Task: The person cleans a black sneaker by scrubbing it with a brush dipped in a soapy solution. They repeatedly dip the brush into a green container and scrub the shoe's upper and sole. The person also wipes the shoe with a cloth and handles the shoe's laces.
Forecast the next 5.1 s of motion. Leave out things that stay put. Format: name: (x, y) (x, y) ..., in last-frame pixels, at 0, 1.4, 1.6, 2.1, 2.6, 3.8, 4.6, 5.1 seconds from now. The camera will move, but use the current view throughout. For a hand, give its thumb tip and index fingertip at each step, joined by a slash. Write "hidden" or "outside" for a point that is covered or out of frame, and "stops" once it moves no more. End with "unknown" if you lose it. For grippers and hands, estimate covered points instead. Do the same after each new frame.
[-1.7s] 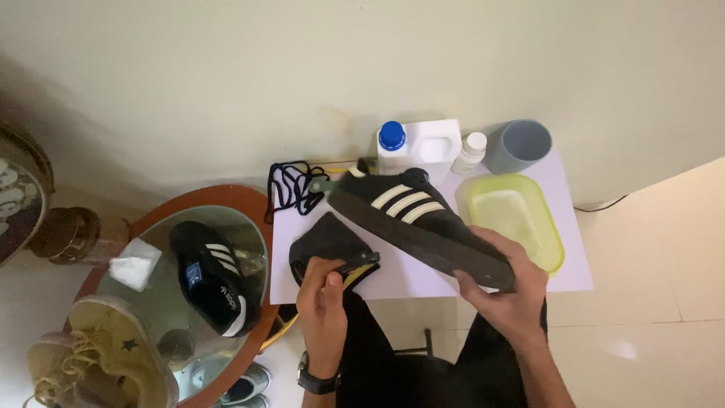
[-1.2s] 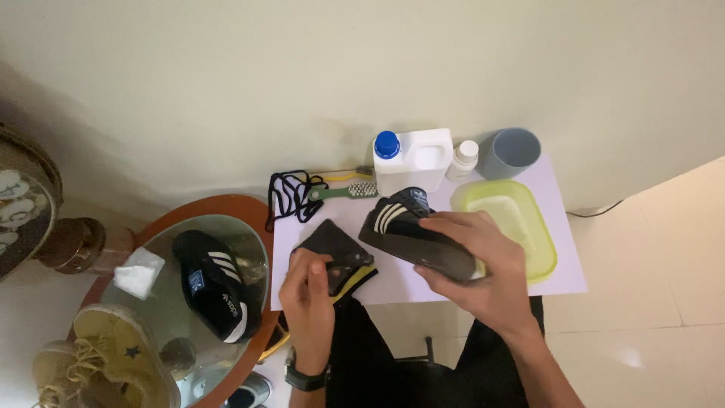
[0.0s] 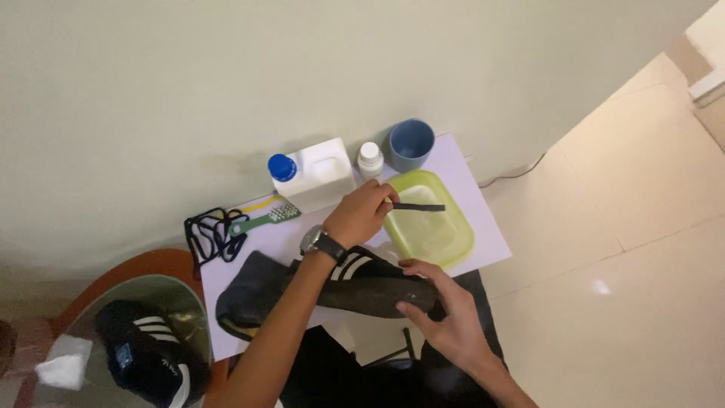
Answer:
black sneaker with white stripes: (368, 286) (369, 273) (368, 273) (365, 273) (299, 274) (274, 287) stops
black long-handled brush: (402, 206) (387, 214) (380, 215) (382, 214) (216, 284) (231, 295) (242, 294) (215, 294)
left hand: (388, 201)/(396, 204) (372, 212)/(380, 209) (365, 215)/(374, 213) (368, 210)/(376, 207) (167, 260)/(179, 310) (201, 259)/(200, 311) (210, 258)/(214, 297) (176, 275)/(178, 302)
right hand: (400, 302)/(403, 274) (411, 282)/(412, 253) (411, 281)/(412, 254) (405, 286)/(408, 251) (283, 281)/(268, 260) (261, 305)/(234, 279) stops

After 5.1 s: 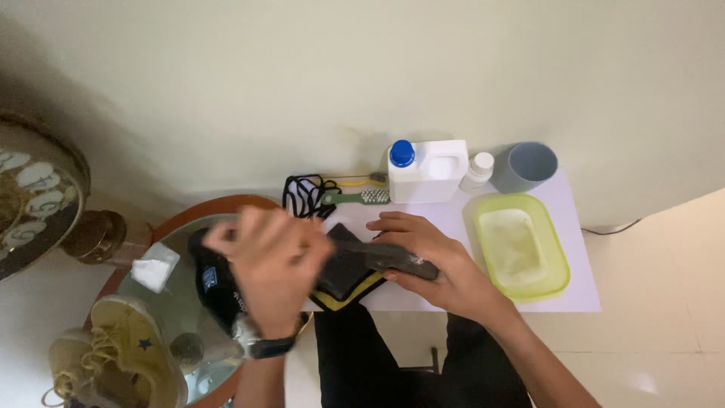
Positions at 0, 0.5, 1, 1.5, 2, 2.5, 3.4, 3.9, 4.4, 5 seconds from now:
black long-handled brush: (346, 246) (351, 255) (372, 259) (344, 252) (362, 263) (349, 250) (365, 264) (343, 255) (366, 269) (388, 279)
left hand: (319, 217)/(314, 242) (329, 230)/(331, 246) (347, 218)/(351, 258) (315, 232)/(315, 256) (338, 235)/(339, 249) (320, 217)/(316, 241) (342, 222)/(336, 253) (317, 228)/(313, 262) (340, 240)/(339, 264) (350, 248)/(356, 265)
right hand: (382, 273)/(372, 241) (382, 272)/(369, 250) (382, 278)/(374, 245) (383, 277)/(375, 245) (378, 280)/(364, 253) (385, 278)/(371, 249) (373, 287)/(366, 250) (378, 284)/(367, 255) (378, 287)/(365, 259) (383, 282)/(369, 257)

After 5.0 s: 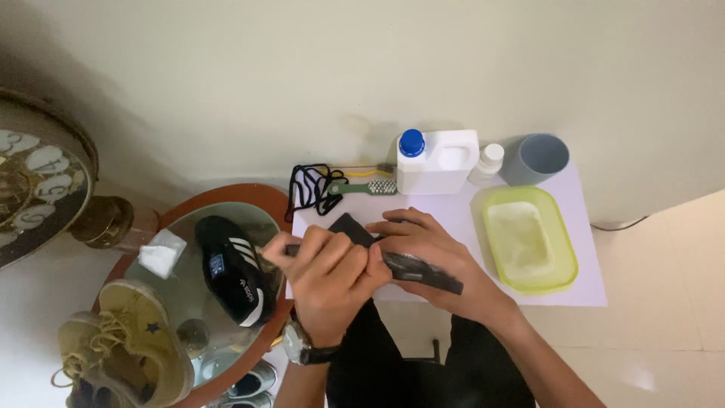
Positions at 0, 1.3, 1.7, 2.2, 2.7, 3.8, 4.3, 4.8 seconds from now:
black long-handled brush: (395, 270) (377, 264) (337, 257) (378, 276) (376, 264) (353, 252) (406, 265) (373, 257)
left hand: (357, 238)/(363, 256) (343, 242)/(347, 266) (306, 239)/(316, 263) (335, 251)/(339, 280) (341, 238)/(332, 267) (339, 227)/(336, 245) (382, 227)/(367, 262) (351, 222)/(341, 250)

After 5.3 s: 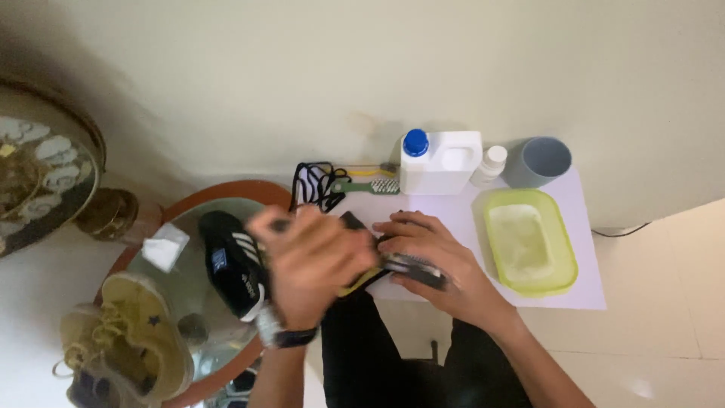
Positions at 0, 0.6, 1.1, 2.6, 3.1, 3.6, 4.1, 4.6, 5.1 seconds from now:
black long-handled brush: (385, 262) (377, 255) (364, 255) (344, 258) (369, 266) (390, 272) (348, 255) (387, 267) (364, 263)
left hand: (361, 226)/(361, 251) (350, 223)/(340, 250) (336, 227)/(330, 263) (320, 230)/(314, 270) (337, 238)/(333, 265) (356, 241)/(351, 269) (329, 233)/(336, 257) (349, 232)/(339, 269) (337, 232)/(329, 273)

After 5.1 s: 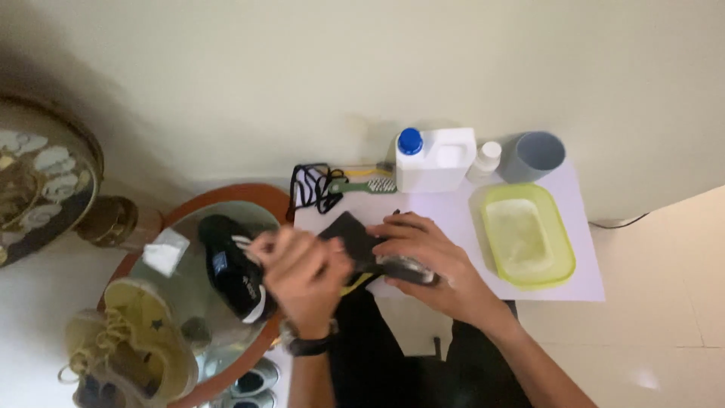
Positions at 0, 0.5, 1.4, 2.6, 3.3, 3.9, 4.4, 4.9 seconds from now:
black long-handled brush: (360, 266) (351, 258) (364, 263) (358, 253) (344, 257) (336, 263) (378, 279) (375, 279)
left hand: (333, 236)/(326, 276) (328, 228)/(323, 268) (330, 231)/(329, 275) (326, 227)/(322, 272) (318, 234)/(322, 267) (310, 233)/(314, 269) (341, 238)/(334, 280) (329, 245)/(330, 269)
right hand: (378, 278)/(371, 250) (385, 278)/(378, 249) (386, 278)/(379, 250) (394, 275)/(387, 246) (397, 277)/(389, 246) (381, 283)/(375, 250) (377, 283)/(368, 254) (370, 287)/(364, 253)

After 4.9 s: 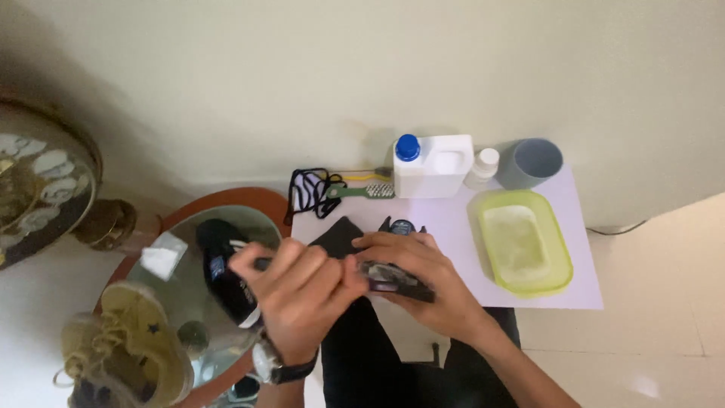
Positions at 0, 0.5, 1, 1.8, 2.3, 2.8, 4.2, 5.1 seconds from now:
black sneaker with white stripes: (399, 266) (401, 267) (456, 256) (494, 275) (426, 243) (367, 249) (397, 258) (413, 257)
black long-handled brush: (373, 284) (387, 285) (444, 192) (508, 225) stops
dark grey and yellow cloth: (340, 240) (340, 240) (340, 240) (340, 240) (366, 254) (312, 260) (376, 257) (395, 252)
left hand: (327, 249)/(328, 272) (342, 246)/(342, 273) (411, 202)/(420, 213) (484, 215)/(493, 222) (363, 233)/(360, 215) (316, 249)/(313, 244) (403, 267)/(397, 224) (406, 258)/(409, 224)
right hand: (368, 291)/(362, 258) (373, 291)/(367, 256) (451, 283)/(535, 226) (506, 312)/(585, 266) (420, 268)/(481, 208) (353, 268)/(385, 197) (404, 293)/(401, 209) (404, 277)/(397, 191)

